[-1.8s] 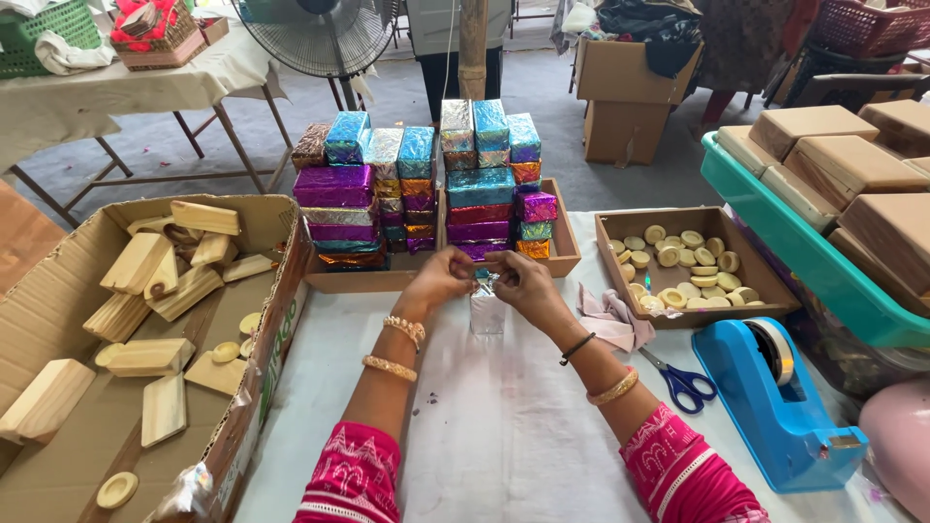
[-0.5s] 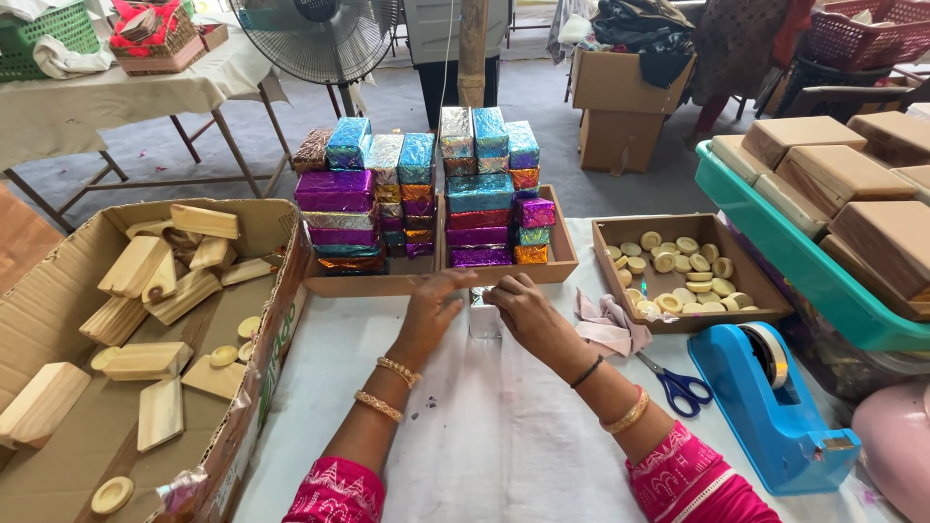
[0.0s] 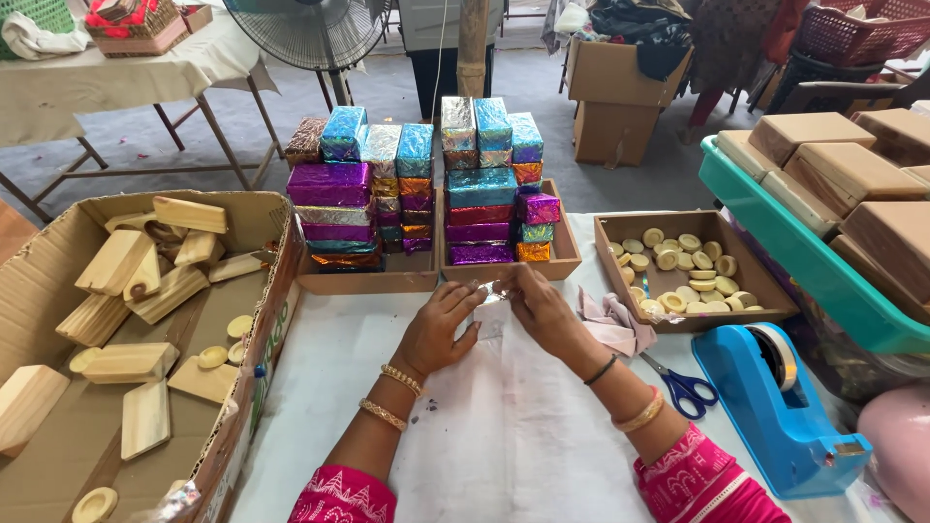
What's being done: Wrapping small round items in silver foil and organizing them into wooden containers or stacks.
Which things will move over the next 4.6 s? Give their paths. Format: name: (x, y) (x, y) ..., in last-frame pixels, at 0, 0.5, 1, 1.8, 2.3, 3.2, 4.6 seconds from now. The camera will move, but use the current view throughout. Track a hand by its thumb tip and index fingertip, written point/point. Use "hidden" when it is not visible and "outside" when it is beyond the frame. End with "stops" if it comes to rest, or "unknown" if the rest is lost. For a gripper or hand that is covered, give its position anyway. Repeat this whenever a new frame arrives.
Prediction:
right hand: (514, 293)/(507, 277) (508, 295)/(501, 273) (592, 297)/(597, 272) (807, 405)/(813, 411) (801, 401)/(801, 408) (832, 448)/(843, 444) (494, 282)/(499, 283)

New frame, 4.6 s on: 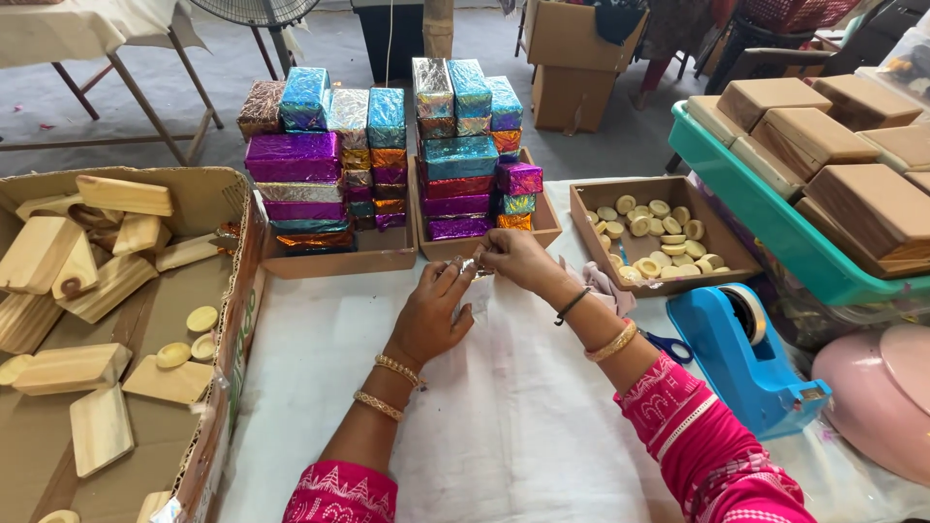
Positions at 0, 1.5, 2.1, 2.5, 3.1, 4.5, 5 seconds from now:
left hand: (467, 307)/(474, 262) (467, 304)/(465, 264) stops
right hand: (478, 256)/(482, 258) (499, 264)/(493, 251) (493, 275)/(480, 268) (560, 289)/(550, 269) (800, 370)/(801, 369) (799, 397)/(806, 395) (671, 357)/(673, 353)

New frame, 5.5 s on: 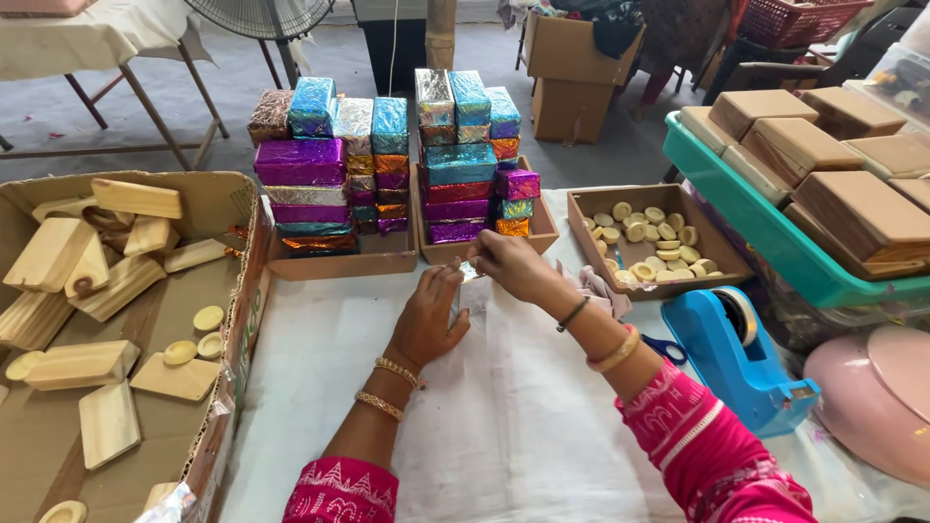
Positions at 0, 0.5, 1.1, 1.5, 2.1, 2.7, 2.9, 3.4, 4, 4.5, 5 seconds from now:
silver foil-wrapped box: (471, 288) (471, 292) (470, 290) (470, 283) (472, 273) (479, 247) (476, 246) (452, 233) (379, 95) (371, 101) (373, 100)
left hand: (465, 311)/(461, 273) (466, 311)/(459, 273) (464, 309)/(457, 269) (464, 307)/(459, 272) (477, 290)/(459, 256) (453, 278)/(445, 252) (473, 272)/(462, 252) (439, 257)/(432, 237) (371, 100)/(360, 99) (368, 100)/(349, 104) (400, 127)/(345, 79)
right hand: (472, 257)/(475, 254) (462, 272)/(466, 259) (464, 274)/(472, 252) (480, 266)/(483, 252) (483, 260)/(489, 254) (492, 251)/(494, 231) (489, 251)/(497, 227) (505, 237)/(497, 228) (481, 282)/(476, 291) stops

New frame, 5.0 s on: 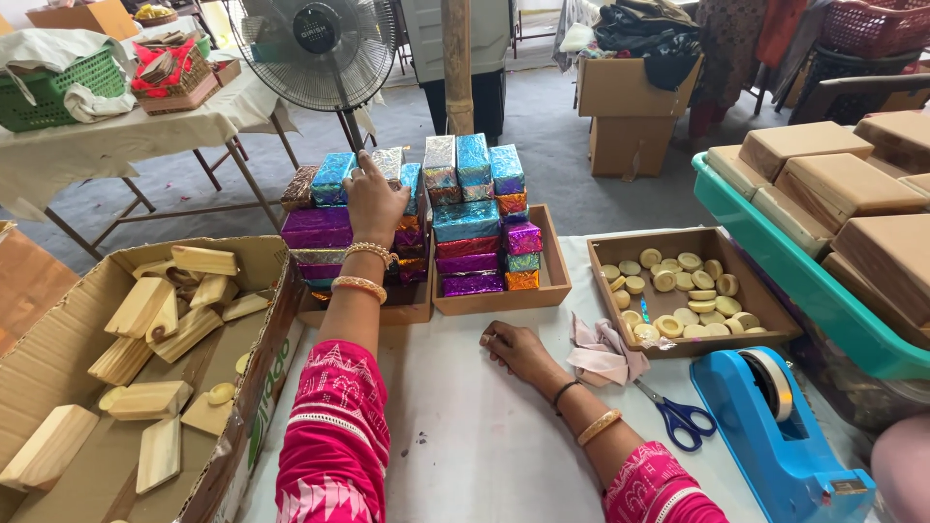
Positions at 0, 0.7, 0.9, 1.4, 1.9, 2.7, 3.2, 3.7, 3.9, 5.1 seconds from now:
wooden box with swivel lid: (153, 420) (153, 420) (153, 420) (153, 420) (153, 420) (153, 420) (153, 420) (153, 420) (153, 420) (360, 347)
left hand: (412, 189)/(359, 151) (428, 190)/(371, 144) (416, 192)/(372, 145) (425, 189)/(374, 140) (426, 222)/(382, 183) outside (140, 424)/(126, 414) (119, 387)/(149, 344) (135, 409)/(163, 358) (354, 362)/(340, 302)
right hand: (482, 338)/(486, 347) (481, 339)/(484, 347) (480, 339)/(484, 347) (481, 339)/(483, 346) (482, 337)/(485, 345) (494, 360)/(496, 358) (520, 374)/(520, 372) (518, 377)/(521, 374) (516, 380)/(520, 377) (586, 362)/(583, 353)

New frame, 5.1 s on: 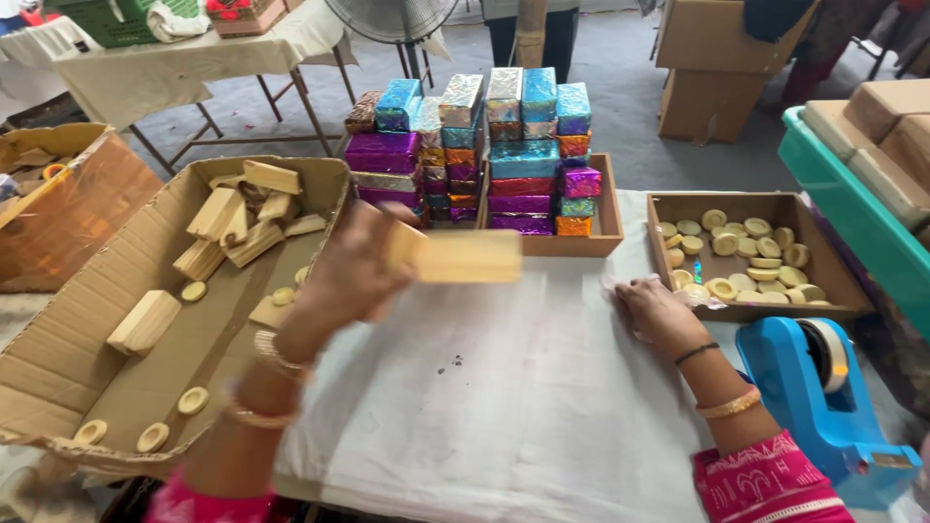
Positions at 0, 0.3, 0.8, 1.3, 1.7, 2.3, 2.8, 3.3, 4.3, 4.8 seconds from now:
wooden box with swivel lid: (421, 259) (497, 288) (505, 292) (517, 300) (504, 292) (540, 309) (581, 360) (561, 326) (483, 291) (484, 295)
pale pink cloth: (648, 295) (594, 290) (526, 302) (531, 292) (517, 306) (572, 287) (594, 272) (585, 297) (553, 300) (558, 314)
left hand: (416, 271)/(408, 216) (492, 288)/(506, 274) (502, 289)/(518, 274) (514, 299)/(524, 280) (501, 293)/(507, 274) (538, 309)/(554, 293) (576, 355)/(595, 345) (552, 327)/(567, 305) (495, 286)/(476, 277) (490, 325)/(457, 302)
right hand: (624, 310)/(622, 302) (580, 296)/(586, 274) (528, 319)/(527, 291) (532, 325)/(535, 307) (511, 347)/(510, 313) (559, 312)/(565, 295) (610, 261)/(605, 271) (587, 275)/(574, 284) (539, 323)/(556, 315) (540, 330)/(559, 318)

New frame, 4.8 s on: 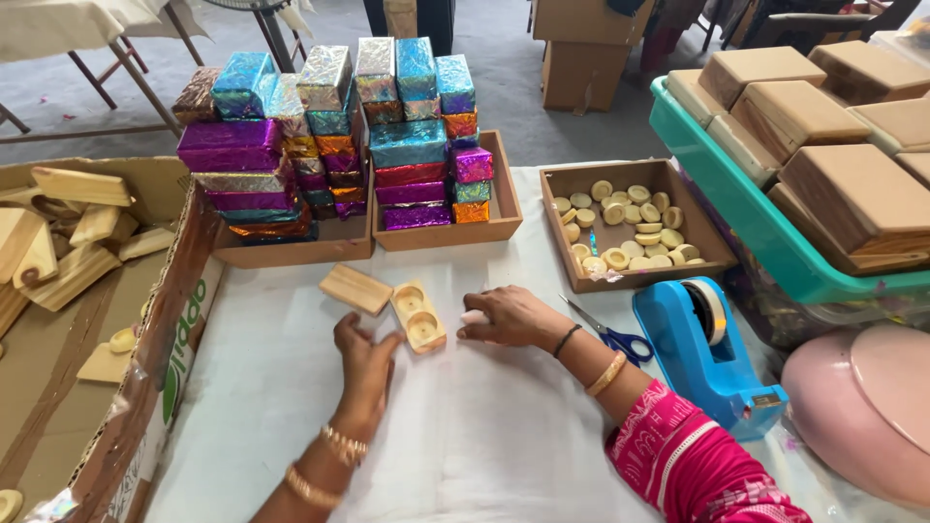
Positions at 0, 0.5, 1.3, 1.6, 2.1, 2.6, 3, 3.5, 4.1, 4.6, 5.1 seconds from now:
pale pink cloth: (475, 317) hidden hidden (496, 313) (466, 283) (491, 281) (499, 292) (499, 302) (501, 322) (490, 286) hidden
small round wooden disc: hidden hidden (638, 210) (496, 261) (453, 275) (470, 283) (440, 298) (433, 322) stops
left hand: (405, 334)/(365, 313) (614, 239)/(610, 234) (645, 224)/(653, 206) (509, 281)/(505, 246) (459, 281)/(452, 260) (481, 292)/(481, 271) (441, 289)/(443, 280) (429, 309)/(441, 306) (594, 216)/(604, 207) (600, 204)/(610, 190) (586, 220)/(584, 223)
right hand: (458, 334)/(478, 317) (487, 325)/(490, 312) (482, 323)/(482, 299) (481, 314)/(481, 288) (474, 307)/(455, 276) (486, 280)/(484, 256) (498, 256)/(506, 264) (487, 277)/(494, 277) (492, 296)/(488, 282) (483, 303)/(490, 287) (480, 290)/(487, 293)

